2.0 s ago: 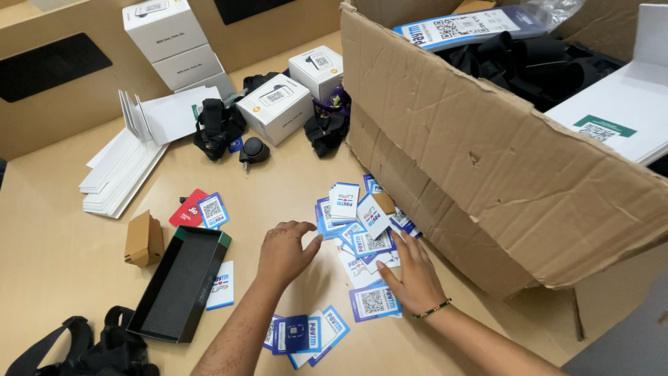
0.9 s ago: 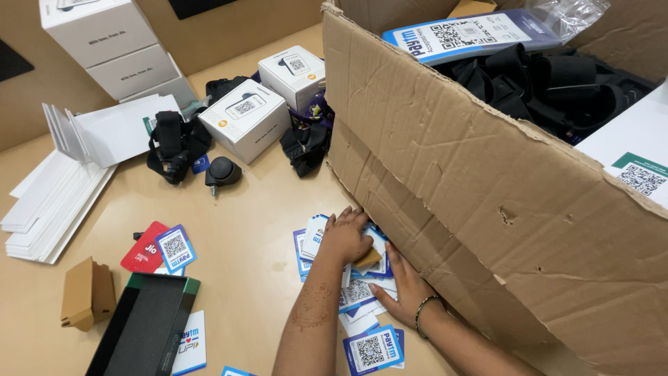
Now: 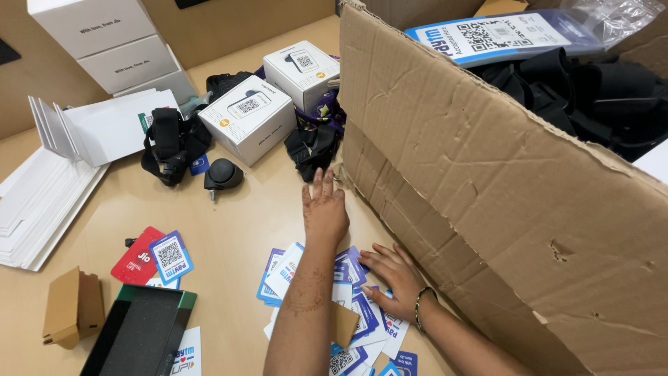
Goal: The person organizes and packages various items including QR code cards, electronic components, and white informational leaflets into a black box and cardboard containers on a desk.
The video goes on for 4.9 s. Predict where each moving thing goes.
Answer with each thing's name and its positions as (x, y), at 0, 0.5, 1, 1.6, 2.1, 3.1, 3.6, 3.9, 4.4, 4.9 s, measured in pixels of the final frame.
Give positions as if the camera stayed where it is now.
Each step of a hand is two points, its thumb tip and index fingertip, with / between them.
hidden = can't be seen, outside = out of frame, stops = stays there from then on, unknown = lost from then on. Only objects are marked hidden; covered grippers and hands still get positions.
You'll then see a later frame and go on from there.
black elastic strap mount: (312, 150) (314, 161) (303, 165) (358, 251) (362, 247) (382, 249) outside outside (613, 80) (590, 82)
black caster wheel: (222, 176) (222, 176) (222, 176) (222, 176) (233, 174) (347, 322) (566, 315) outside outside hidden
left hand: (338, 201)/(339, 196) (328, 216)/(329, 205) (320, 201)/(314, 176) (328, 215)/(320, 199) (255, 186)/(242, 165) (361, 353)/(363, 291) outside outside outside (551, 39)/(534, 15)
right hand: (366, 291)/(361, 259) (366, 281)/(367, 245) (361, 284)/(363, 247) (360, 285)/(368, 247) (363, 280)/(378, 246) (408, 262)/(386, 221) unknown

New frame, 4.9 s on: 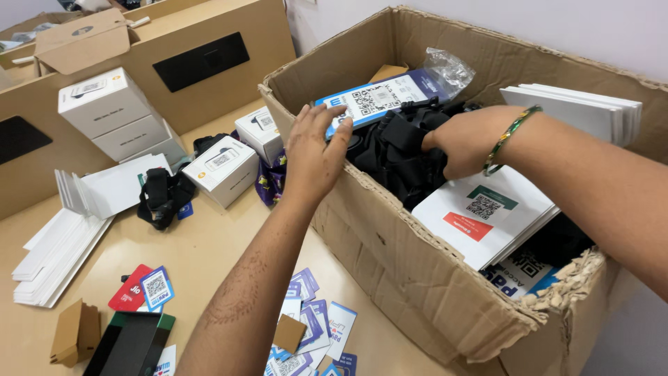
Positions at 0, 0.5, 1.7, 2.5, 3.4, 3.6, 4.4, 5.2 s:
black elastic strap mount: (164, 197) (164, 197) (171, 200) (218, 253) (294, 255) (299, 265) (247, 229) (428, 76)
small brown cardboard square: (288, 333) (288, 333) (294, 304) (295, 297) (326, 344) (326, 344) (326, 344) (324, 322)
loose pile of Paytm QR cards: (308, 329) (308, 329) (287, 303) (286, 320) (294, 342) stops
left hand: (350, 125)/(348, 110) (302, 238)/(310, 205) (190, 241)/(188, 221) (223, 266)/(223, 260) (267, 291)/(242, 275) (277, 299)/(264, 276) (239, 261)/(227, 238) (367, 153)/(331, 99)
right hand: (460, 174)/(429, 149) (294, 195)/(286, 175) (276, 311)/(291, 267) (281, 302)/(290, 266) (301, 269)/(296, 264) (300, 281)/(295, 275) (315, 316)/(319, 278) (325, 343)/(327, 291)

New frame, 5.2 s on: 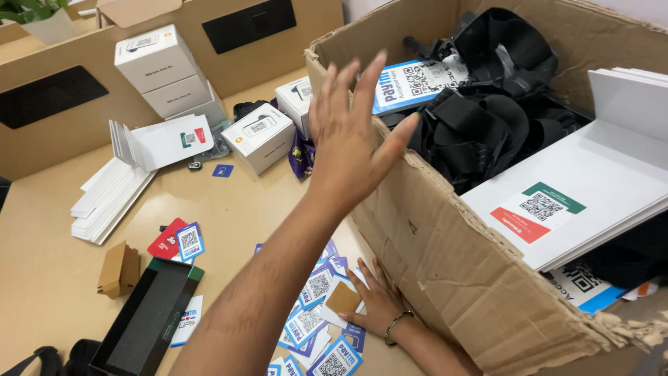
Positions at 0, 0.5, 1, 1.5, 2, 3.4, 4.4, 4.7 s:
black box tray with green corners: (148, 319) (148, 319) (148, 319) (197, 318) outside (244, 218) (179, 307) (179, 307)
small brown cardboard square: (343, 300) (336, 295) (328, 297) (328, 297) (345, 268) hidden hidden (360, 281)
loose pile of Paytm QR cards: (318, 303) (295, 310) (289, 315) (290, 311) (295, 287) (291, 294) (299, 297) (300, 308)
dark blue SIM card: outside outside (312, 353) outside stops
left hand: (412, 127)/(380, 62) (244, 368)/(208, 344) (276, 326)/(253, 303) (185, 360)/(181, 352) outside/(229, 371) (294, 282)/(293, 268) (286, 270)/(271, 251) (279, 289)/(265, 271)
right hand: (341, 320)/(347, 270) (342, 306)/(353, 264) (291, 375)/(307, 310) (287, 357)/(307, 306) (310, 306)/(325, 270) (278, 224)/(286, 227) (315, 249)/(334, 221) (300, 272)/(303, 251)

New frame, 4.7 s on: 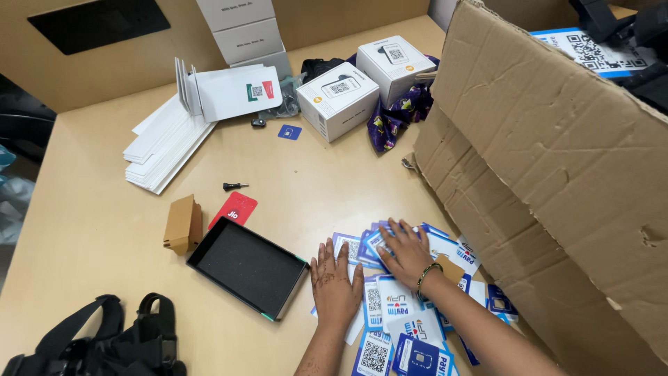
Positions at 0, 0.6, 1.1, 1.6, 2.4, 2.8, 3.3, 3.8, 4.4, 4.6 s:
small brown cardboard square: (450, 270) (435, 286) (476, 307) (513, 346) stops
loose pile of Paytm QR cards: (402, 292) outside outside outside stops
stack of blue Paytm QR cards: hidden hidden (388, 264) (382, 265) (399, 266) (406, 276) (420, 277) (411, 267) (412, 272) (413, 274)
left hand: (359, 265)/(343, 244) (401, 293)/(370, 261) (390, 292)/(364, 245) (385, 292)/(365, 256) (412, 288)/(387, 266) (394, 296)/(380, 247) (390, 276)/(353, 243) (402, 265)/(394, 249) (426, 307)/(386, 244) (429, 312)/(390, 245)
right hand: (380, 251)/(382, 228) (414, 305)/(423, 260) (446, 299)/(453, 255) (405, 282)/(424, 228) (401, 268)/(398, 261) (398, 275)/(398, 266) (420, 266)/(420, 265) (437, 253)/(419, 256) (412, 272)/(402, 266) (413, 268)/(402, 266)

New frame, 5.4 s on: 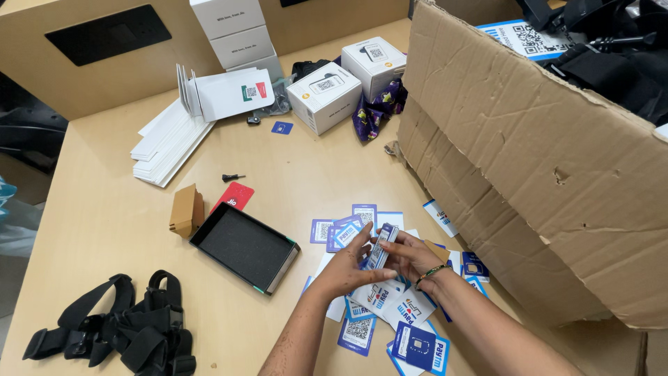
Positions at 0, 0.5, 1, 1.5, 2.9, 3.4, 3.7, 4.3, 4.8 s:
black box tray with green corners: (244, 248) (244, 248) (288, 249) (302, 257) (287, 253) stops
stack of blue Paytm QR cards: (381, 247) (304, 238) (327, 263) (281, 231) (265, 238) stops
stack of blue Paytm QR cards: hidden hidden hidden hidden (390, 241) (392, 228) (404, 218) (419, 230) (417, 228)
left hand: (396, 276)/(371, 220) (314, 259)/(293, 220) (328, 286)/(317, 250) (270, 248)/(268, 216) (371, 246)/(343, 237) (362, 229)/(348, 225) (364, 212)/(350, 201) (376, 222)/(357, 210) (382, 229)/(333, 208)
right hand: (383, 242)/(377, 238) (348, 281)/(354, 241) (346, 308)/(330, 270) (347, 315)/(329, 278) (382, 260)/(397, 231) (388, 233)/(403, 217) (402, 201)/(396, 213) (411, 229)/(408, 222) (409, 228)/(407, 220)

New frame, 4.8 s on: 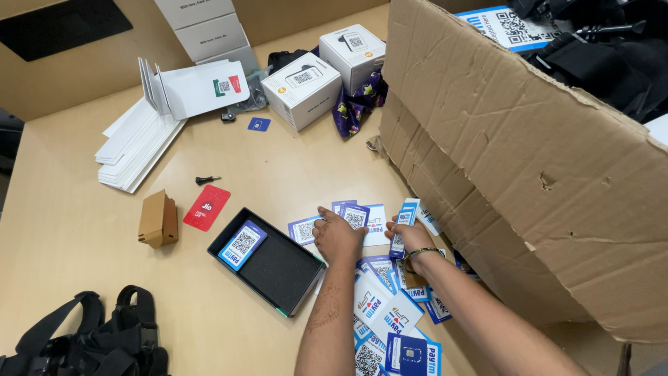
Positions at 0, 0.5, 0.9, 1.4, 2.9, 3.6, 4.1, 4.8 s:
loose pile of Paytm QR cards: (386, 303) (386, 303) (386, 303) (386, 303) (386, 303) (386, 303) (365, 337) (369, 321)
stack of blue Paytm QR cards: (404, 228) (399, 231) (392, 248) (385, 266) (371, 257) (334, 251) (251, 238) (242, 247)
left hand: (367, 231)/(316, 210) (362, 213)/(344, 201) (393, 239)/(368, 213) (390, 296)/(390, 211) (391, 298)/(369, 221) (343, 281)/(319, 220) (262, 252)/(231, 215) (329, 251)/(325, 228)
right hand: (395, 228)/(393, 219) (388, 224)/(385, 221) (393, 227)/(378, 232) (378, 245)/(367, 254) (367, 242)/(350, 256) (342, 277)/(342, 231) (345, 284)/(342, 259) (393, 348)/(367, 264)

